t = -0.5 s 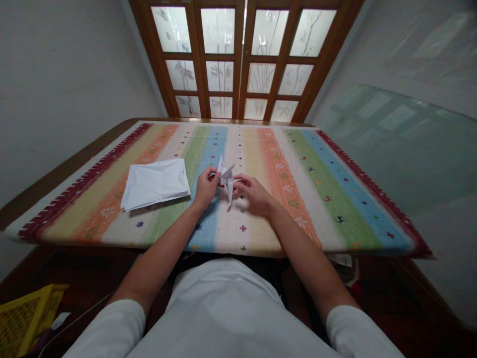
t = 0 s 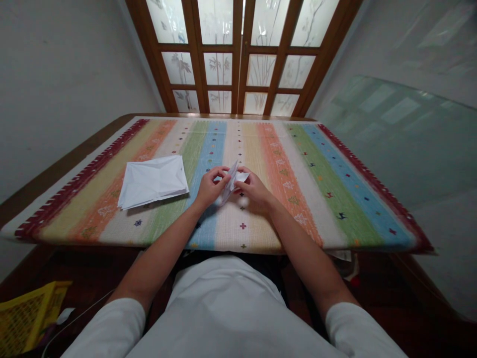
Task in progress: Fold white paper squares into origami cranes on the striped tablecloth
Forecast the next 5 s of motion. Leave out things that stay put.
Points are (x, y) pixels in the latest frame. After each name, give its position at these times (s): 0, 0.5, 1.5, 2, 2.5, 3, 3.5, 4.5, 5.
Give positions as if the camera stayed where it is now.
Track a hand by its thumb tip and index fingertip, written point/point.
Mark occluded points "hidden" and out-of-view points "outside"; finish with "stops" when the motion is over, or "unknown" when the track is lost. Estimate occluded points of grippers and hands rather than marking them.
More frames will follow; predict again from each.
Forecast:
left hand: (232, 176)/(225, 182) (230, 174)/(224, 176) (231, 177)/(228, 176) (230, 175)/(221, 173) (236, 182)/(229, 175) (230, 180)/(231, 170) (228, 174)/(231, 174) (238, 186)/(234, 174) (234, 179)/(230, 178)
right hand: (231, 183)/(232, 174) (234, 177)/(233, 175) (234, 176)/(236, 168) (238, 178)/(241, 166) (235, 180)/(238, 173) (238, 176)/(237, 169) (237, 181)/(237, 173) (238, 175)/(241, 175) (243, 168)/(240, 172)

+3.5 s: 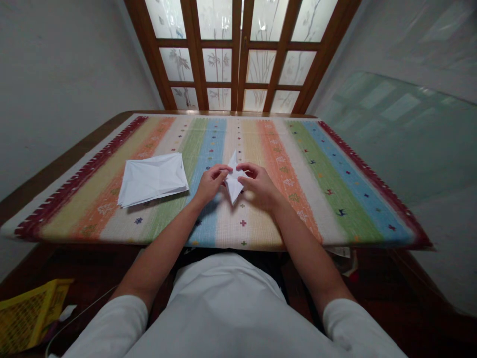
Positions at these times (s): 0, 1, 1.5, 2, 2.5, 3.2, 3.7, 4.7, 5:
white origami crane paper: (234, 179) (237, 177) (236, 177) (237, 178) (233, 179) (234, 181) (237, 175) stops
left hand: (229, 172)/(231, 172) (238, 183)/(234, 172) (234, 176)/(231, 175) (233, 174)/(229, 173) (229, 169)/(223, 170) (237, 179)/(233, 175) (230, 173)/(225, 177) (224, 166)/(220, 172) (218, 166)/(213, 170)
right hand: (238, 178)/(237, 171) (238, 172)/(241, 172) (243, 166)/(240, 169) (244, 167)/(242, 163) (245, 164)/(240, 179) (240, 172)/(239, 175) (246, 164)/(245, 171) (248, 164)/(249, 166) (253, 166)/(251, 162)

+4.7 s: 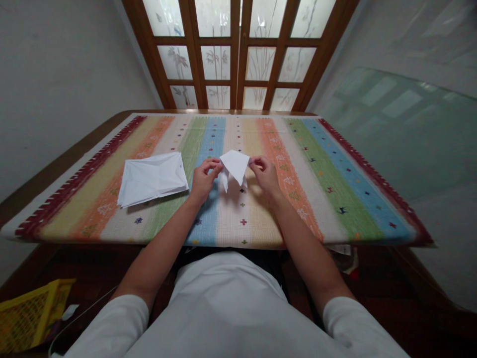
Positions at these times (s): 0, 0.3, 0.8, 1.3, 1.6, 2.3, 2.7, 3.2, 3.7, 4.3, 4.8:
white origami crane paper: (234, 168) (235, 172) (233, 177) (234, 176) (233, 178) (234, 183) (232, 184) (235, 188) (244, 198) (245, 195) (208, 167)
left hand: (223, 165)/(219, 171) (217, 164)/(212, 169) (221, 173)/(213, 169) (220, 170)/(217, 178) (220, 172)/(218, 179) (217, 184)/(226, 182) (230, 187)/(233, 179) (240, 206)/(237, 181) (242, 217)/(242, 188) (228, 204)/(232, 195) (194, 179)/(193, 168)
right hand: (247, 162)/(249, 165) (252, 164)/(251, 161) (240, 173)/(246, 171) (250, 164)/(251, 167) (243, 177)/(242, 174) (245, 185)/(241, 172) (230, 188)/(232, 173) (237, 183)/(237, 168) (236, 186)/(234, 175) (236, 189)/(236, 174) (224, 178)/(218, 159)

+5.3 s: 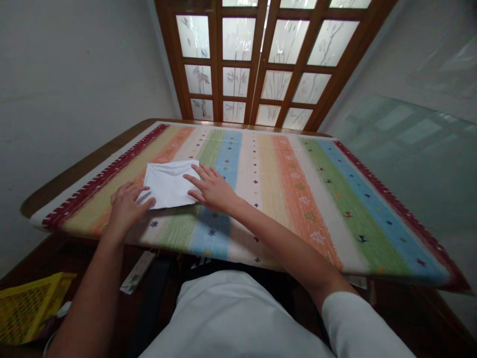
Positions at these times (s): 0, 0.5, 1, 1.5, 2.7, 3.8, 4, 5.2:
stack of white paper squares: (170, 189) (174, 182) (211, 175) (251, 174) (238, 203) stops
left hand: (152, 197)/(149, 191) (163, 188)/(154, 175) (196, 182)/(191, 168) (230, 183)/(213, 159) (229, 195)/(219, 175) (237, 194)/(242, 186) (238, 197)/(241, 187) (238, 227)/(234, 197)
right hand: (188, 192)/(183, 176) (184, 185)/(197, 166) (228, 177)/(238, 154) (264, 181)/(265, 176) (231, 203)/(234, 186) (240, 213)/(241, 196) (239, 193)/(240, 182) (232, 219)/(234, 199)

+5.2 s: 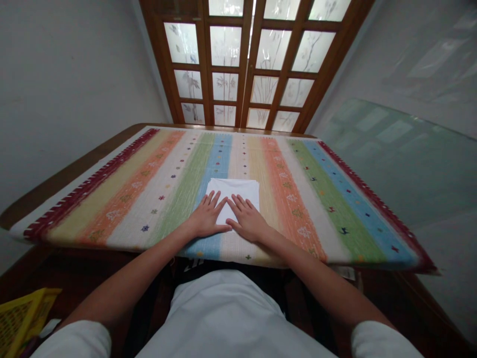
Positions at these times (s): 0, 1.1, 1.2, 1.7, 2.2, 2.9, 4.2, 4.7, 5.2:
stack of white paper squares: (233, 203) (234, 206) (234, 206) (237, 173) (240, 173) (239, 178) (186, 183) (171, 185) (175, 187)
left hand: (231, 227)/(227, 199) (218, 214)/(222, 198) (216, 205)/(213, 187) (217, 167)/(217, 166) (222, 173)/(219, 167) (219, 173)/(208, 155) (170, 165)/(168, 152) (159, 174)/(154, 162) (162, 172)/(158, 165)
right hand: (225, 220)/(226, 200) (251, 194)/(248, 181) (251, 192)/(248, 177) (257, 163)/(258, 155) (256, 171)/(258, 170) (253, 178)/(256, 177) (232, 186)/(233, 180) (229, 208)/(226, 207) (259, 209)/(254, 199)

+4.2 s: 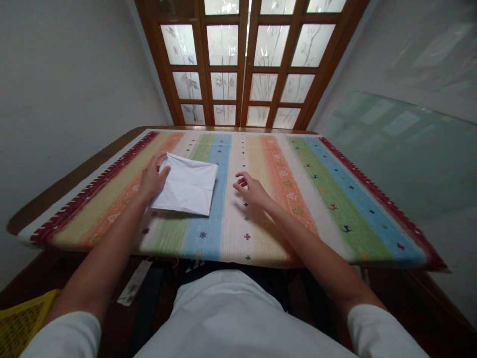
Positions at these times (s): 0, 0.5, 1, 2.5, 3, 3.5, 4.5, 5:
white origami crane paper: hidden hidden hidden hidden hidden hidden (222, 186) (230, 179)
stack of white paper squares: (186, 185) (171, 188) (175, 189) (171, 189) (171, 189) (172, 188) (165, 194) (165, 194)
left hand: (170, 168)/(167, 155) (159, 177)/(155, 165) (162, 175)/(158, 168) (232, 225)/(236, 196) (220, 209)/(221, 191) (178, 208)/(182, 206) (224, 204)/(235, 194) (203, 185)/(212, 184)
right hand: (231, 186)/(232, 180) (229, 208)/(226, 207) (260, 208)/(255, 198) (250, 228)/(245, 195) (251, 223)/(244, 198) (259, 192)/(254, 192) (251, 200)/(246, 202) (262, 187)/(259, 188)

